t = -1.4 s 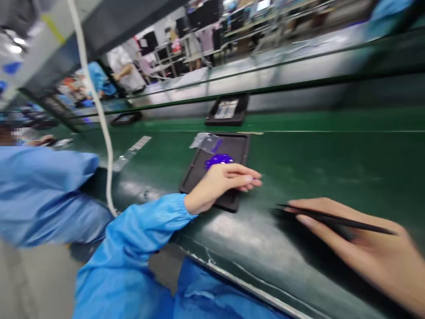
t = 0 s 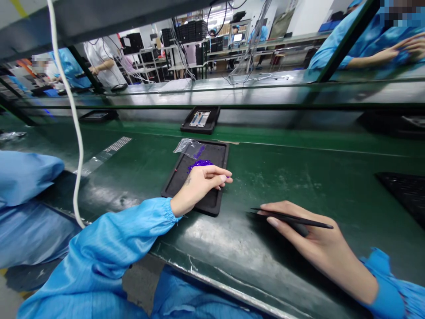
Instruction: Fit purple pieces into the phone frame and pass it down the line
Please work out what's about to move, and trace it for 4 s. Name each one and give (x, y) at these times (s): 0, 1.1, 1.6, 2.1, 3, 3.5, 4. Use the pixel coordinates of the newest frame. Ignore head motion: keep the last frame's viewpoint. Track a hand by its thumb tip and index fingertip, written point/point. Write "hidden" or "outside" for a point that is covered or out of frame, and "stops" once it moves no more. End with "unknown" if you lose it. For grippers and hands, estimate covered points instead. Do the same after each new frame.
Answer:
black tweezers: (292, 219) hidden hidden hidden hidden hidden (325, 178)
black tray with phone frame: (393, 123) outside outside (332, 129) (313, 184) (295, 239) (295, 239)
left hand: (231, 177)/(232, 174) (242, 212)/(235, 214) unknown
right hand: (268, 217)/(260, 210) (356, 125)/(368, 119) (358, 133)/(370, 127) (310, 141)/(315, 133) unknown

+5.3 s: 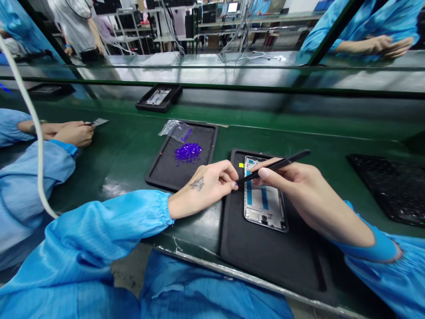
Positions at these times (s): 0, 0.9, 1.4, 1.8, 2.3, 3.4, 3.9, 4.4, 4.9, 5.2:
black tweezers: (274, 167) (271, 168) (314, 142) (286, 151) (280, 156) (281, 158) (284, 156) (281, 158) (283, 157) (280, 159)
left hand: (233, 184)/(238, 183) (232, 184)/(239, 182) (256, 226)/(251, 219) (267, 245)/(260, 247) (264, 241)/(256, 243) (261, 245)/(255, 243) stops
right hand: (256, 170)/(248, 170) (252, 171)/(249, 174) (288, 144)/(280, 151) (270, 153)/(266, 158) (263, 162)/(259, 162) (264, 163)/(258, 165) (266, 163)/(259, 162) (265, 164)/(259, 163) (265, 162)/(258, 164) (263, 166)/(257, 166)

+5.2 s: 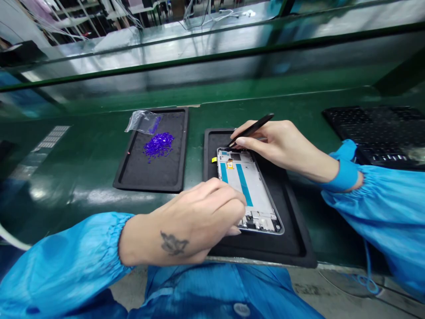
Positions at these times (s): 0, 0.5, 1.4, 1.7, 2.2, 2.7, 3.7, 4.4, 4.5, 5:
black tweezers: (251, 130) (257, 124) (360, 43) (383, 32) (347, 54) (261, 127) (253, 145) (257, 152) (251, 158) (281, 125)
black tray with phone frame: (253, 193) (253, 193) (255, 169) (237, 98) (204, 73) (176, 75) stops
left hand: (237, 228)/(232, 228) (238, 230)/(235, 227) (229, 206)/(223, 204) (220, 125)/(219, 120) (195, 95)/(194, 84) (152, 136)/(152, 138) (158, 151)/(156, 153) (223, 155)/(219, 163) (233, 158)/(230, 166) (227, 164)/(223, 171)
right hand: (234, 142)/(231, 142) (237, 136)/(235, 136) (323, 46)/(314, 60) (342, 37)/(331, 48) (314, 57)/(307, 67) (239, 131)/(235, 135) (235, 148)/(232, 149) (241, 158)/(236, 166) (237, 166)/(237, 174) (258, 131)/(260, 138)

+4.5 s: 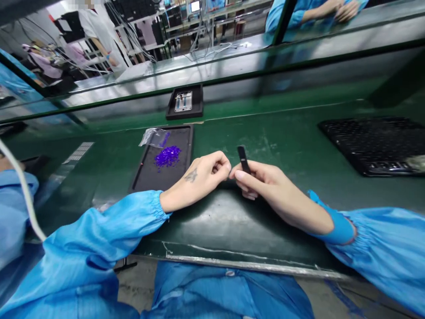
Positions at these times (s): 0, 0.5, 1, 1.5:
black tweezers: (245, 166) (269, 138) (270, 139) (250, 142)
left hand: (231, 167)/(229, 174) (227, 172)/(223, 179) (240, 188)/(236, 193) (191, 160)/(190, 162)
right hand: (233, 172)/(235, 181) (251, 143)/(253, 149) (252, 144)/(255, 151) (235, 146)/(237, 149)

